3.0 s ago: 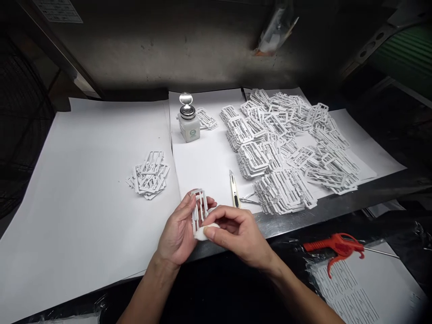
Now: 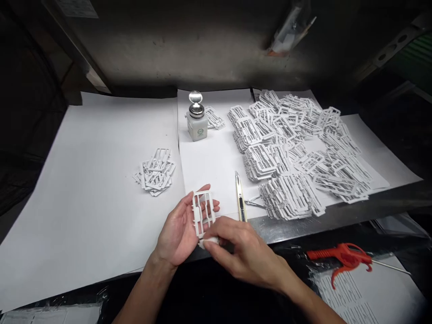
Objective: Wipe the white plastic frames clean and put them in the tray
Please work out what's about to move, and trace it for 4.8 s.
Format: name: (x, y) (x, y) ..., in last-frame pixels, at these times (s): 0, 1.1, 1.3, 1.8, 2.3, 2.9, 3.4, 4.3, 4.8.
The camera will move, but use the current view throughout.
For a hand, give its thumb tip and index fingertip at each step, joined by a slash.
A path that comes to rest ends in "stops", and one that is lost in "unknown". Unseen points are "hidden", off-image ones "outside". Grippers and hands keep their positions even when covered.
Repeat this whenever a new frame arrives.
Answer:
white wiping cloth: (209, 241) (206, 196) (193, 198) (212, 205) (199, 232) (208, 237) (213, 236) (209, 238) (197, 192)
white plastic frame: (204, 213) (158, 210) (169, 214) (172, 215) (171, 213) (171, 213) (177, 216) (183, 213) hidden
white plastic frame: hidden (183, 214) (194, 222) (196, 219) (195, 211) (196, 211) (202, 210) (190, 216) (194, 221)
left hand: (194, 193)/(208, 187) (181, 203)/(178, 194) (193, 210)/(189, 199) (193, 206)/(190, 199) (192, 203)/(186, 196) (192, 203)/(186, 196) (169, 191)/(186, 196) (186, 200)/(198, 193) (184, 205)/(201, 204)
right hand: (211, 237)/(206, 237) (205, 197)/(202, 194) (196, 200)/(193, 196) (212, 207)/(209, 206) (206, 234)/(199, 231) (210, 228)/(208, 231) (212, 224)/(215, 233) (207, 239)/(207, 241) (199, 194)/(197, 189)

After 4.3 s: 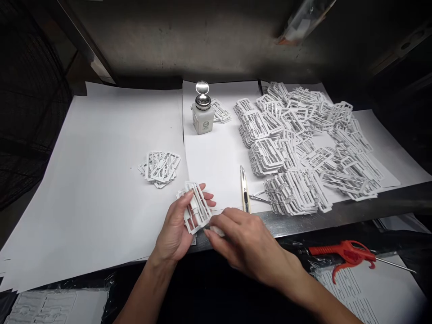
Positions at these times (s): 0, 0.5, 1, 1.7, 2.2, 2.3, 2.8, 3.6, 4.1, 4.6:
white wiping cloth: (215, 230) (204, 184) (223, 196) (218, 217) (217, 212) (220, 220) (216, 216) (203, 157) (201, 98) (199, 134)
stack of white plastic frames: hidden (199, 216) (197, 208) (197, 205) (193, 206) (191, 206) (192, 205) (166, 171) (151, 153) (149, 195)
left hand: (193, 192)/(204, 186) (191, 197)/(208, 197) (188, 194)/(206, 185) (188, 192)/(204, 184) (184, 193)/(199, 183) (184, 192)/(198, 183) (185, 192)/(198, 182) (162, 159)/(160, 148) (166, 155)/(162, 151) (168, 183)/(163, 175)
right hand: (213, 231)/(213, 233) (206, 186)/(204, 181) (227, 195)/(225, 195) (217, 221)/(213, 221) (221, 214)/(217, 215) (217, 220)/(213, 221) (217, 215)/(216, 216) (208, 149)/(206, 156) (205, 98)/(203, 102) (201, 129)/(200, 133)

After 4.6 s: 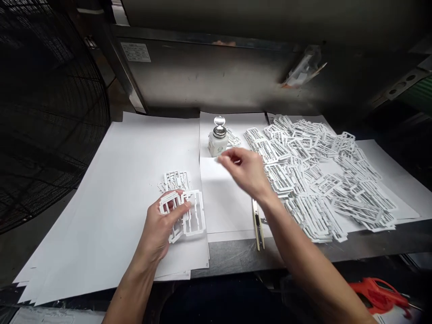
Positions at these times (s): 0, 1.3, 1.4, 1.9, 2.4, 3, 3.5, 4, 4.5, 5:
white wiping cloth: (219, 160) (227, 235) (235, 228) (216, 241) (215, 210) (223, 241) (217, 244) (213, 252) (193, 201) (190, 219)
white plastic frame: (193, 212) (207, 218) (209, 219) (211, 228) (206, 236) (201, 226) (197, 225) (196, 229) hidden hidden
white plastic frame: hidden hidden hidden hidden hidden hidden hidden hidden (176, 185) (178, 195)
stack of white plastic frames: (172, 212) (187, 225) (187, 225) (194, 218) (199, 239) (196, 229) (192, 228) (189, 231) (145, 193) (156, 207)
left hand: (190, 202)/(183, 194) (203, 212)/(191, 203) (204, 212)/(192, 202) (205, 205)/(198, 193) (194, 215)/(207, 210) (190, 208)/(203, 206) (184, 209)/(196, 203) (175, 207)/(196, 203) (163, 191)/(152, 180) (172, 201)/(166, 186)
right hand: (221, 156)/(219, 159) (231, 235)/(227, 232) (232, 230)/(229, 224) (218, 242)/(213, 237) (215, 209)/(213, 209) (219, 244)/(215, 245) (223, 241)/(218, 242) (207, 239)/(208, 248) (192, 194)/(194, 195) (185, 207)/(191, 212)

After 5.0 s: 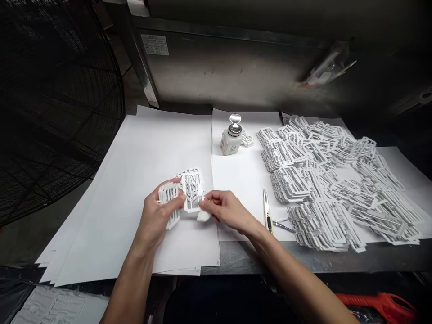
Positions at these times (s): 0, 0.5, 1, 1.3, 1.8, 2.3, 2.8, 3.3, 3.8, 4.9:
white wiping cloth: (203, 216) (225, 212) (242, 238) (227, 250) (244, 247) (244, 258) (251, 252) (246, 258) (232, 282) (232, 259)
white plastic frame: (192, 191) (227, 237) (223, 226) (225, 223) (235, 217) (230, 228) (237, 221) (231, 228) (212, 234) (211, 227)
stack of white plastic frames: (171, 201) (205, 239) (203, 237) (206, 235) (209, 235) (209, 236) (206, 233) (207, 233) (208, 241) (205, 232)
left hand: (187, 196)/(180, 181) (222, 233)/(215, 217) (222, 228)/(212, 212) (223, 225)/(213, 211) (216, 215)/(215, 208) (202, 210)/(215, 210) (183, 207)/(211, 205) (188, 210)/(210, 205) (209, 220)/(217, 209) (200, 215)/(212, 208)
right hand: (199, 203)/(205, 209) (233, 212)/(229, 207) (242, 238)/(238, 236) (235, 252)/(229, 249) (243, 238)/(247, 252) (240, 241)/(248, 256) (247, 237)/(251, 251) (242, 241)/(248, 255) (233, 268)/(230, 267) (235, 259)/(231, 258)

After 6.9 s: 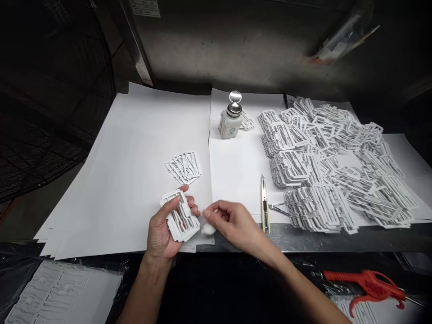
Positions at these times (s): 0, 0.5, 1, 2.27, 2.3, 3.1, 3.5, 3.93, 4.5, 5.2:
white wiping cloth: (209, 229) (194, 180) (218, 217) (228, 232) (222, 232) (233, 229) (230, 236) (233, 233) (219, 192) (221, 225)
white plastic frame: hidden (185, 167) (202, 198) (218, 206) (217, 206) (212, 205) (217, 208) (219, 209) (211, 221) (202, 210)
stack of white plastic frames: (180, 216) (162, 205) (178, 206) (197, 212) (196, 212) (192, 214) (193, 216) (199, 213) (207, 225) (199, 215)
left hand: (180, 196)/(187, 187) (171, 189)/(172, 181) (192, 198)/(189, 184) (215, 204)/(203, 191) (214, 204)/(203, 191) (211, 204)/(197, 191) (200, 198)/(199, 192) (212, 203)/(203, 191) (202, 203)/(214, 202) (193, 196)/(208, 193)
right hand: (204, 210)/(206, 218) (192, 173)/(196, 173) (208, 204)/(215, 207) (229, 235)/(223, 229) (228, 235)/(222, 229) (234, 224)/(232, 230) (229, 223)/(229, 233) (227, 232)/(230, 241) (222, 193)/(220, 188) (220, 228)/(215, 227)

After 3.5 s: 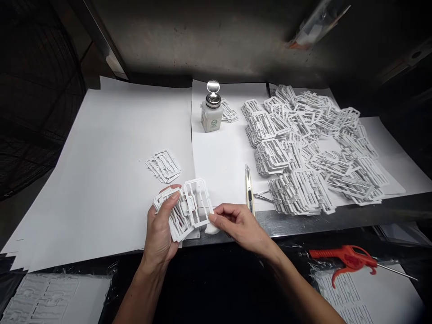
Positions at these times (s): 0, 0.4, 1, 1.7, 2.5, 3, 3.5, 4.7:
white wiping cloth: (212, 229) (215, 225) (197, 185) (202, 219) (200, 225) (205, 215) (211, 215) (182, 189)
white plastic frame: (198, 202) (200, 203) (192, 215) (183, 205) (181, 204) (181, 204) (179, 203) (184, 213)
stack of white plastic frames: (173, 212) (179, 209) (189, 220) (181, 210) (179, 209) (179, 208) (179, 207) (179, 214)
left hand: (179, 194)/(179, 188) (192, 197)/(184, 186) (182, 198)/(196, 196) (173, 192)/(189, 188) (170, 192)/(188, 187) (170, 191)/(189, 187) (167, 190)/(185, 185) (170, 196)/(183, 190)
right hand: (210, 215)/(212, 225) (208, 224)/(212, 233) (199, 187)/(198, 181) (201, 222)/(196, 221) (205, 225)/(200, 227) (206, 217)/(201, 217) (213, 214)/(209, 216) (184, 193)/(179, 190)

